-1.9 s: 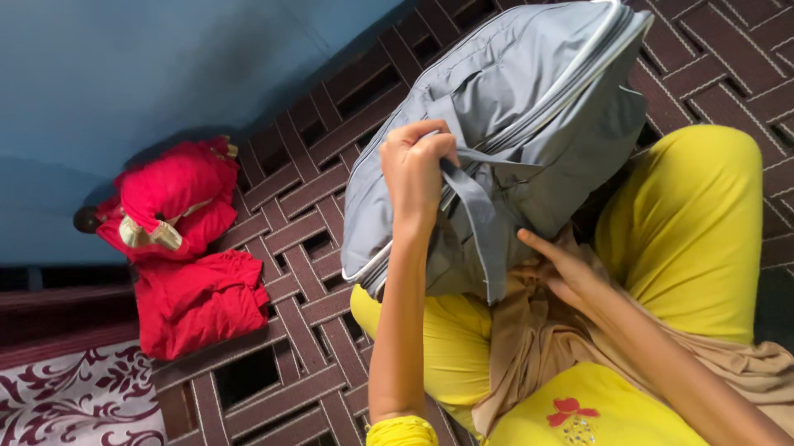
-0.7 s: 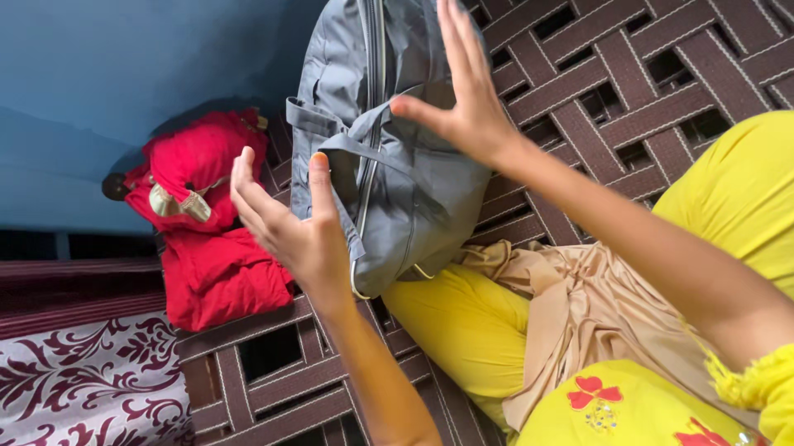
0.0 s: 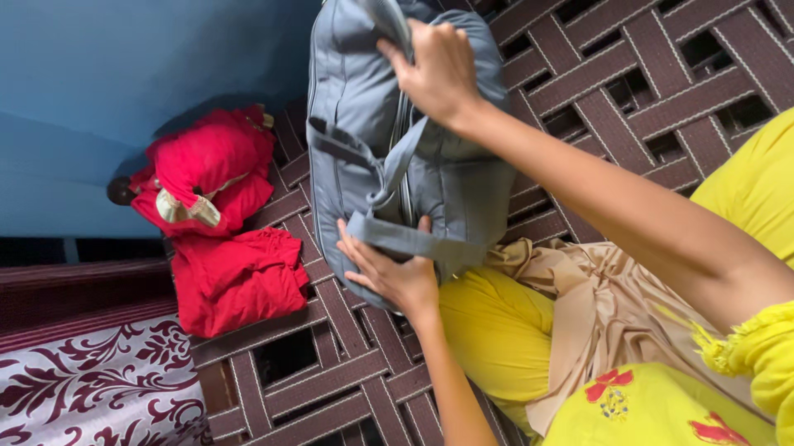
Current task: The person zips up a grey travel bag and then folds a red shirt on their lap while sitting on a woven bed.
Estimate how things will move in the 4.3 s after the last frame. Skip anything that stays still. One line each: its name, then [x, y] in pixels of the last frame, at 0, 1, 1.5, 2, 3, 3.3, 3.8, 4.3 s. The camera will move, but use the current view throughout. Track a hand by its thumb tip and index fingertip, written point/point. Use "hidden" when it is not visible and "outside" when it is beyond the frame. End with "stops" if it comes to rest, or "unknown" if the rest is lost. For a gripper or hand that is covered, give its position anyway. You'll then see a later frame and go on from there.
grey travel bag: [407, 149] [368, 132] [374, 142] [370, 166] [393, 144] stops
red collared shirt: [239, 281] [239, 281] [239, 281] [239, 281] [209, 282] [214, 266] [199, 151] [597, 145]
left hand: [430, 221]/[345, 225] [406, 223]/[324, 235] [388, 222]/[313, 213] [402, 193]/[358, 169] [250, 256]/[204, 316] [224, 259]/[187, 299] [228, 188]/[140, 188] [517, 214]/[493, 202]
right hand: [379, 42]/[397, 41] [329, 169]/[328, 103] [338, 165]/[338, 111] [397, 192]/[373, 155] [560, 265]/[544, 252] [575, 254]/[556, 243] [583, 207]/[566, 189] [684, 158]/[630, 146]

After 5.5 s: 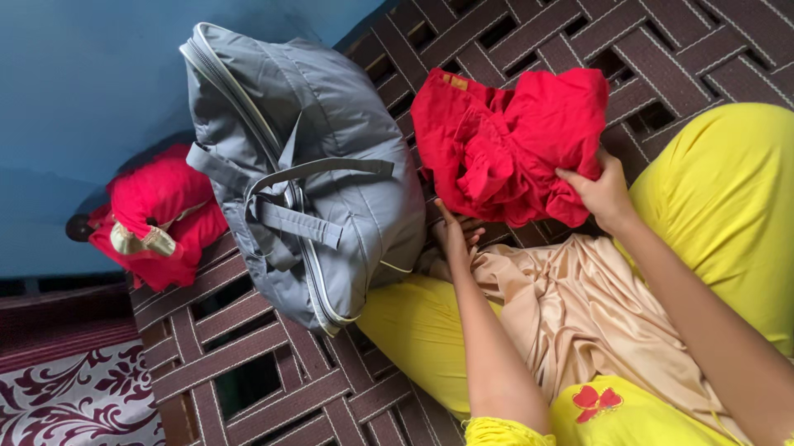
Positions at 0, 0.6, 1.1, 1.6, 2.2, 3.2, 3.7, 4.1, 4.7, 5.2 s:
red collared shirt: [511, 144] [504, 95] [528, 109] [533, 106] [538, 103] [549, 102] stops
left hand: [435, 201]/[472, 214] [427, 203]/[465, 221] [426, 199]/[472, 215] [436, 195]/[472, 211] [465, 173]/[450, 180] [476, 159]/[461, 144] [488, 170]/[457, 143] stops
right hand: [561, 171]/[569, 147] [551, 106]/[552, 76] [618, 65]/[634, 46] [555, 155]/[551, 84] [649, 61]/[639, 38] [650, 57]/[651, 34] [638, 63]/[643, 40] [638, 64]/[639, 43] [625, 72]/[619, 60] [615, 75]/[612, 64]

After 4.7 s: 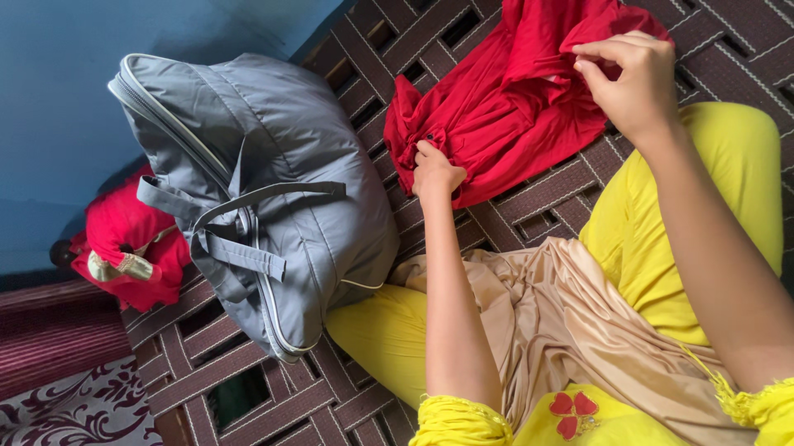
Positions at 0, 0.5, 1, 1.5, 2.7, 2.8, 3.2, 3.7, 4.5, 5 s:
red collared shirt: [515, 105] [512, 103] [512, 98] [508, 96] [514, 95] [515, 95] [515, 93] [511, 104] [528, 85] [549, 76]
left hand: [458, 173]/[426, 150] [459, 173]/[425, 149] [458, 167]/[423, 146] [455, 168]/[418, 146] [456, 167]/[419, 146] [457, 167]/[419, 145] [450, 168]/[418, 147] [551, 94]/[519, 67] [432, 171]/[410, 163] [450, 220]/[421, 185]
right hand: [585, 66]/[578, 55] [575, 71]/[570, 59] [564, 75]/[561, 52] [536, 123]/[523, 63] [603, 59]/[581, 47] [626, 45]/[604, 32] [533, 89]/[538, 58] [525, 141]/[521, 87] [590, 32]/[601, 8] outside

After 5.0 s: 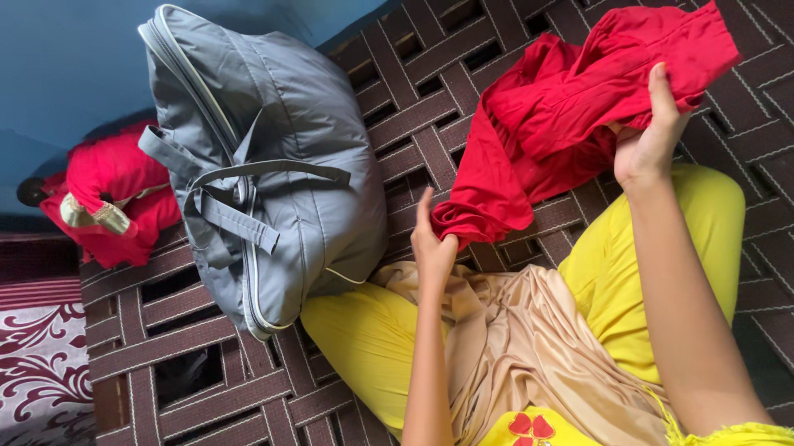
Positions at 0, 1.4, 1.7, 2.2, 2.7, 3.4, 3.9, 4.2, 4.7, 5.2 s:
red collared shirt: [564, 118] [529, 138] [533, 138] [529, 154] [536, 178] [541, 177] [539, 174] [537, 192] [527, 201] [519, 209]
left hand: [445, 231]/[425, 192] [451, 217]/[394, 187] [468, 220]/[434, 168] [457, 199]/[461, 197] [531, 296]/[498, 308] [494, 182]/[481, 151] [436, 228]/[441, 224] [400, 256]/[404, 248] [485, 186]/[470, 162] [454, 204]/[447, 207]
right hand: [664, 67]/[664, 51] [547, 135]/[552, 149] [663, 89]/[674, 59] [548, 172]/[545, 109] [638, 104]/[622, 97] [628, 97]/[628, 69] [677, 81]/[667, 56] [708, 59]/[718, 39] [608, 101]/[600, 53] [584, 146]/[584, 121]

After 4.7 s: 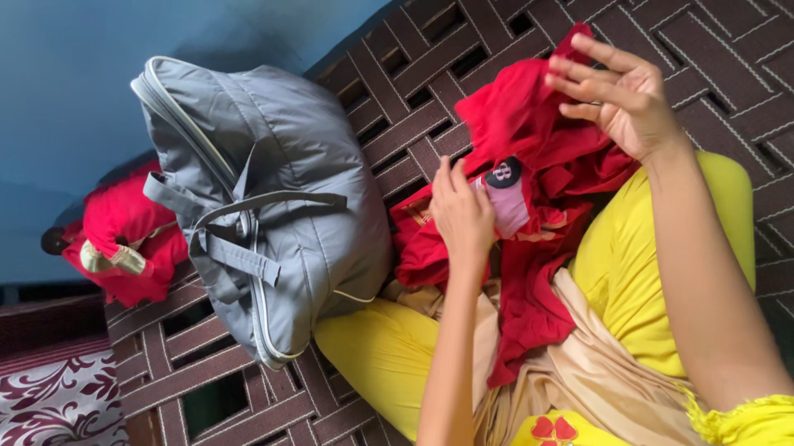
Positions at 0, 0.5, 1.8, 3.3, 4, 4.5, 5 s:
red collared shirt: [521, 198] [518, 205] [503, 227] [484, 197] stops
left hand: [479, 187]/[460, 165] [451, 208]/[446, 210] [426, 168]/[428, 138] [475, 153]/[479, 138] [493, 90]/[487, 78] [493, 90]/[489, 90] [487, 93]/[486, 88]
right hand: [587, 91]/[574, 43] [574, 134]/[572, 108] [514, 178]/[525, 165] [513, 108]/[509, 78] [516, 97]/[504, 75] [515, 102]/[508, 88] [503, 101]/[503, 87]

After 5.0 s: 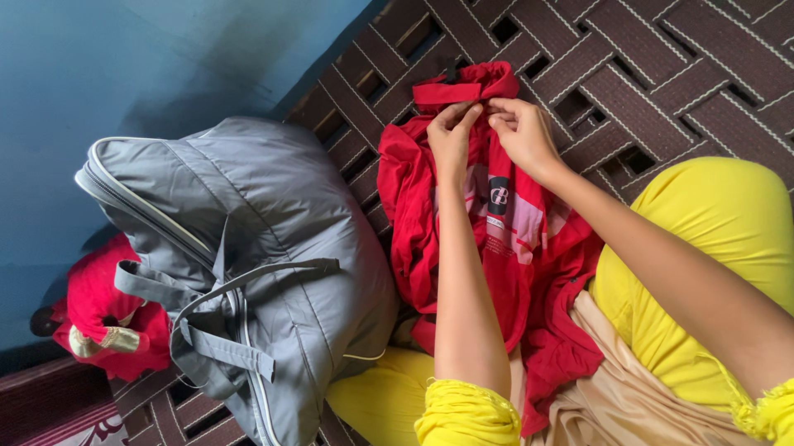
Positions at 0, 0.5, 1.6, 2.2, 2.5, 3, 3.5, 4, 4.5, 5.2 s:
red collared shirt: [490, 225] [493, 226] [491, 228] [492, 227] [492, 225] [489, 224] [483, 226] [474, 223] [482, 225] [481, 224]
left hand: [476, 109]/[474, 103] [470, 108]/[472, 104] [478, 123]/[481, 118] [478, 116]/[480, 111] [477, 117]/[479, 110] [472, 118]/[477, 112] [469, 141]/[467, 132] [446, 150]/[441, 132] [457, 160]/[457, 155] [472, 152]/[470, 149]
right hand: [495, 118]/[493, 101] [488, 119]/[487, 110] [489, 120]/[487, 94] [489, 121]/[485, 91] [489, 117]/[487, 88] [501, 103]/[492, 83] [487, 138]/[490, 116] [477, 146]/[477, 129] [470, 150]/[471, 140] [486, 143]/[487, 130]

